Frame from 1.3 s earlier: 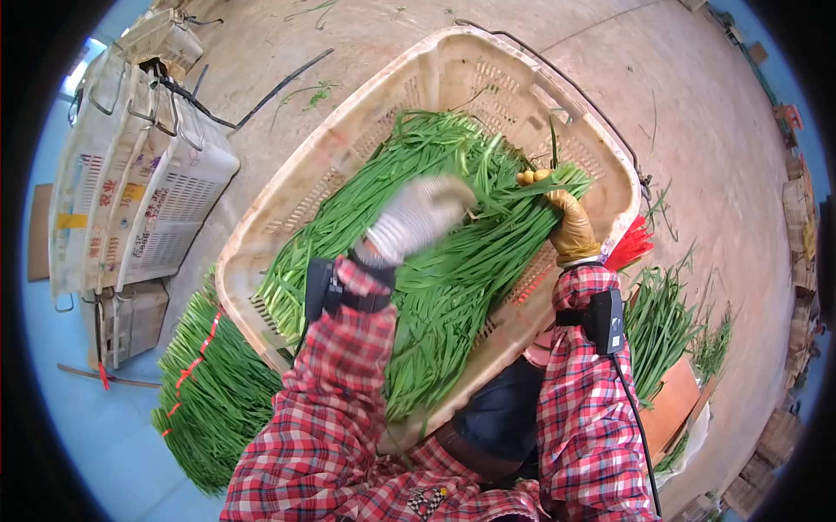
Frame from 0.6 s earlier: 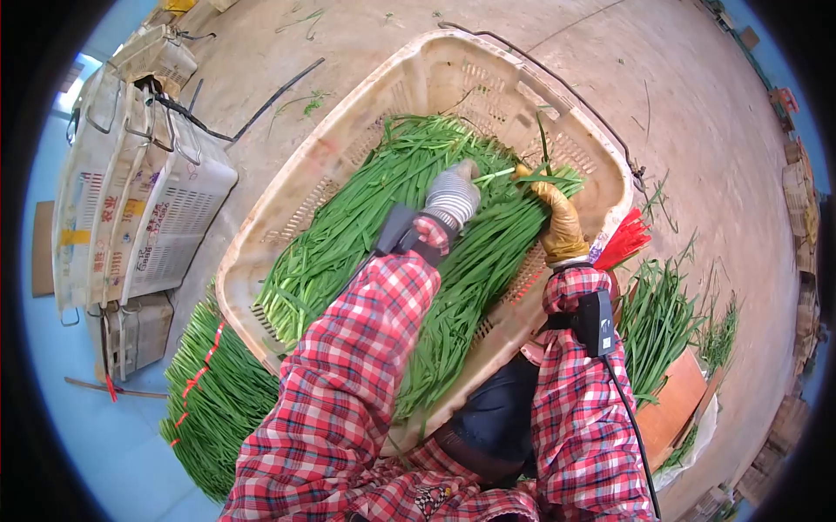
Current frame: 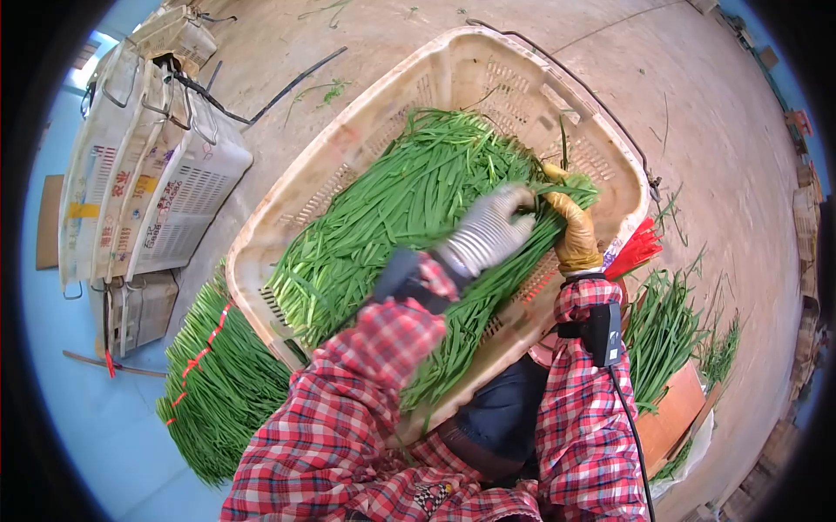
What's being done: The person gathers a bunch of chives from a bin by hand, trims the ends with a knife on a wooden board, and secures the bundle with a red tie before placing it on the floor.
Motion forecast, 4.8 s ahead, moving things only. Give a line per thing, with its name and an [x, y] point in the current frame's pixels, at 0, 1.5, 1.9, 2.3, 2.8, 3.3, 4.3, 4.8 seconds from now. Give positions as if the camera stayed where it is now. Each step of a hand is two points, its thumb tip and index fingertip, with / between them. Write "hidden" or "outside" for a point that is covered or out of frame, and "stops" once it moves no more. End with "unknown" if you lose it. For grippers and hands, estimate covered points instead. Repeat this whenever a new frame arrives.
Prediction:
bunch of green chives: [516, 254] [506, 281] [501, 284] [497, 288] [523, 321] [478, 520] [453, 458] [420, 376]
large handful of loose chives: [398, 183] [398, 183] [439, 163] [409, 131] [159, 193] [345, 374] [364, 354] [354, 364]
left hand: [527, 216]/[528, 201] [501, 106]/[479, 65] [430, 186]/[407, 137] [378, 141]/[380, 134] [137, 211]/[192, 165] [360, 355]/[348, 304] [401, 318]/[397, 271] [405, 337]/[399, 299]
right hand: [552, 197]/[551, 170] [537, 274]/[557, 238] [534, 273]/[556, 237] [533, 271]/[553, 238] [615, 288]/[612, 261] [571, 514]/[591, 456] [507, 412]/[503, 405] [456, 310]/[454, 296]

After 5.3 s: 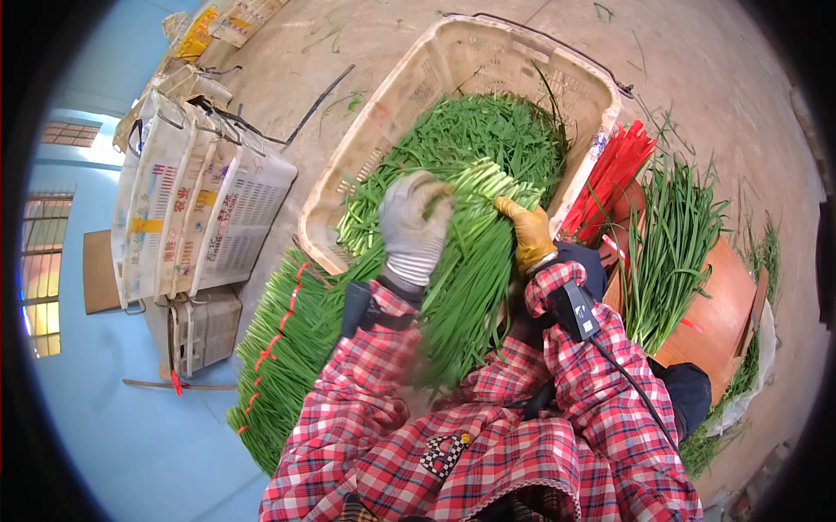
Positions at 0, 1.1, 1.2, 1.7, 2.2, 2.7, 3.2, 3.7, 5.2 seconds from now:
bunch of green chives: [473, 268] [479, 274] [479, 275] [475, 281] [485, 278] [611, 368] hidden [673, 482] hidden
left hand: [451, 199]/[445, 184] [497, 209]/[504, 171] [495, 211]/[506, 171] [502, 212]/[505, 167] [481, 209]/[488, 174] [456, 201]/[471, 171] [639, 218]/[638, 203] [701, 484]/[667, 497] unknown
right hand: [499, 200]/[501, 190] [511, 223]/[520, 194] [512, 223]/[523, 192] [508, 223]/[511, 198] [513, 224]/[504, 214] [620, 343]/[623, 308] unknown

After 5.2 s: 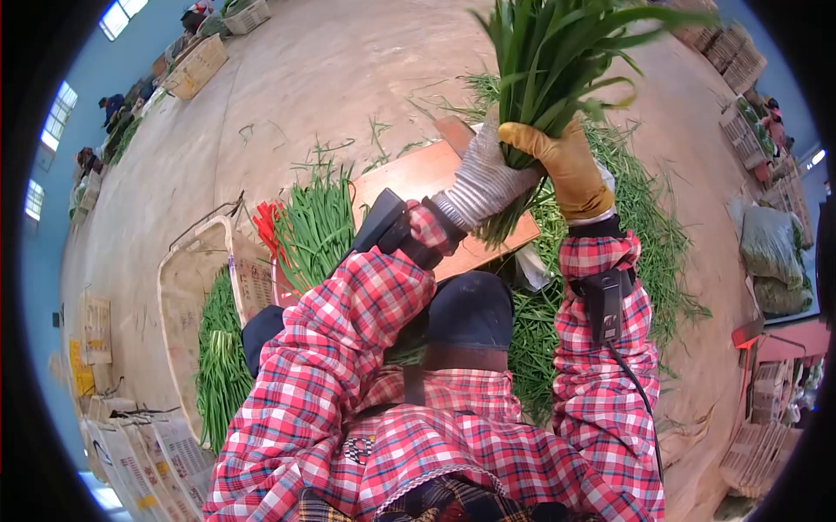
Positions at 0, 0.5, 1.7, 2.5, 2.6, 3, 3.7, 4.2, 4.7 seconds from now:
bunch of green chives: [536, 98] [516, 127] [496, 282] [513, 306] [511, 306] [500, 306] [411, 172] [433, 191] [431, 206]
cleaver knife: [456, 134] [456, 134] [456, 134] [456, 134] [456, 134] [456, 134] [471, 140] [561, 156] [520, 190]
left hand: [542, 172]/[521, 112] [507, 185]/[500, 154] [458, 321]/[480, 278] [463, 334]/[489, 294] [465, 337]/[487, 294] [518, 318]/[522, 230] [436, 169]/[431, 141] [471, 193]/[481, 170] [469, 196]/[476, 185]
right hand: [501, 139]/[529, 76] [490, 154]/[499, 134] [566, 310]/[564, 261] [573, 290]/[579, 240] [570, 289]/[577, 237] [567, 264]/[560, 253] [477, 168]/[489, 147] [550, 204]/[556, 199] [534, 242]/[542, 223]

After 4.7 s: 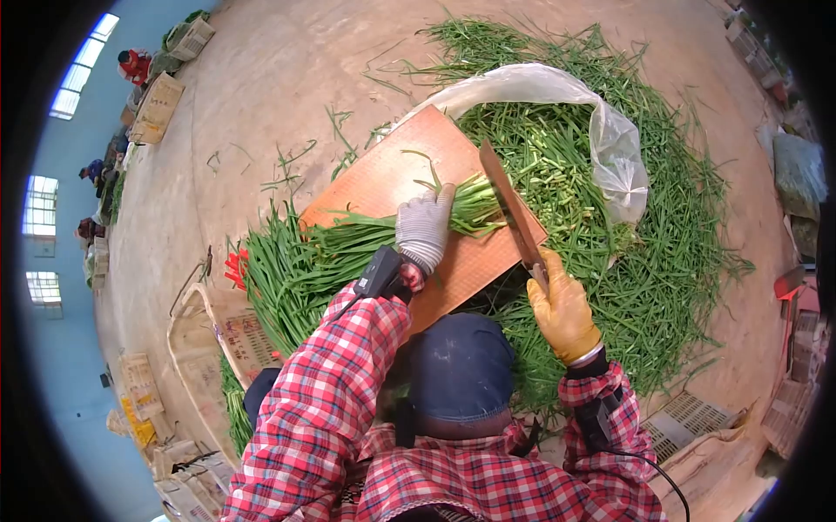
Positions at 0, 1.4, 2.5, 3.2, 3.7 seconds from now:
bunch of green chives: [392, 235] [389, 235] [437, 381] outside [443, 471]
cleaver knife: [506, 198] [506, 207] [466, 184] stops
left hand: [440, 208]/[447, 189] [437, 218]/[443, 189] [504, 360]/[511, 323] outside [414, 492]/[477, 463]
right hand: [534, 281]/[543, 248] [529, 273]/[540, 249] [519, 424]/[651, 290] [594, 517]/outside [380, 512]/[341, 513]

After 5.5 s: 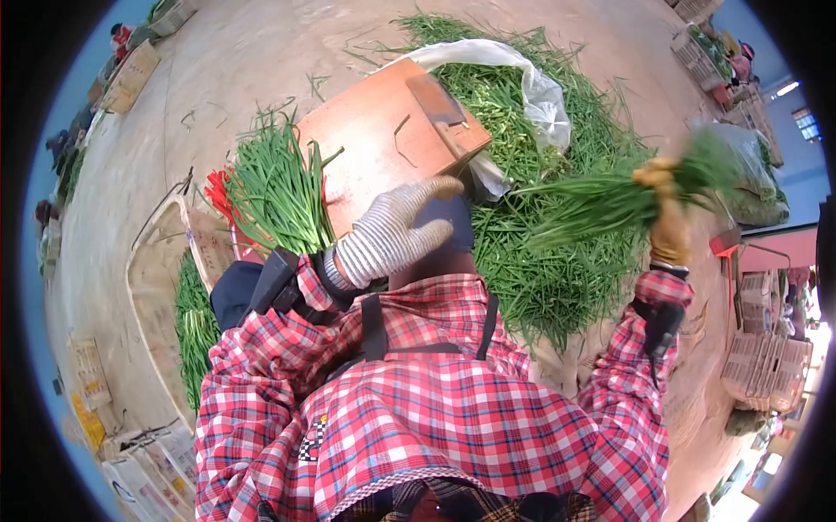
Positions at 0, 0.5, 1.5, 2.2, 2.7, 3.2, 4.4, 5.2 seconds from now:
bunch of green chives: [627, 198] [649, 216] [460, 176] [347, 190] [348, 203] [408, 194] [368, 140] [369, 158]
left hand: [443, 227]/[454, 187] [469, 227]/[484, 193] [439, 98]/[487, 87] [273, 128]/[294, 105] [298, 117]/[326, 98] [373, 125]/[379, 122] [310, 149]/[320, 138] [299, 150]/[316, 140]
right hand: [666, 196]/[667, 179] [670, 199]/[667, 194] [455, 35]/[448, 16] [560, 235]/[551, 225] [427, 170]/[406, 118] [534, 196]/[526, 192] [443, 215]/[445, 205] [442, 228]/[434, 243]

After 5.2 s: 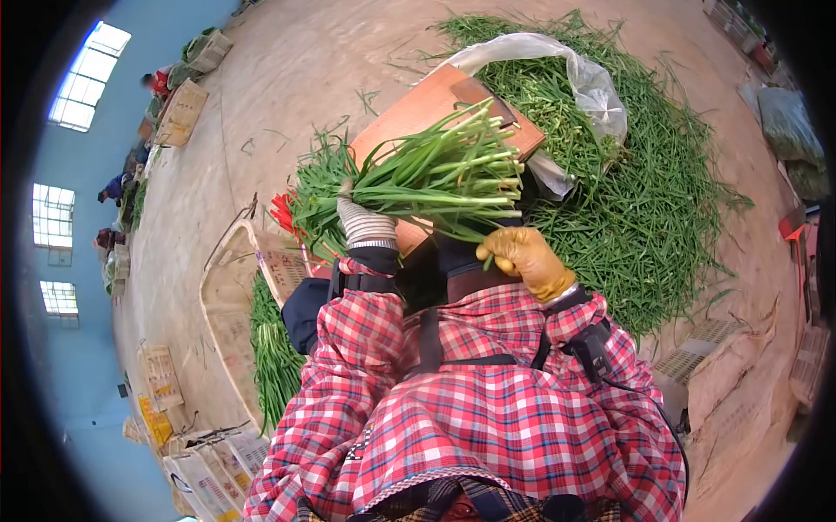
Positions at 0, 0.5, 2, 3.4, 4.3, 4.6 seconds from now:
bunch of green chives: [418, 176] [425, 187] [418, 201] [421, 214] [416, 205] [420, 205]
left hand: [348, 177]/[363, 165] [353, 174]/[375, 164] [345, 183]/[364, 174] [364, 184]/[384, 180] [349, 190]/[368, 180] [358, 196]/[375, 187]
right hand: [490, 244]/[485, 259] [519, 226]/[521, 210] [605, 231]/[601, 208] [513, 196]/[506, 185] [489, 211]/[492, 196] [495, 216]/[492, 203]

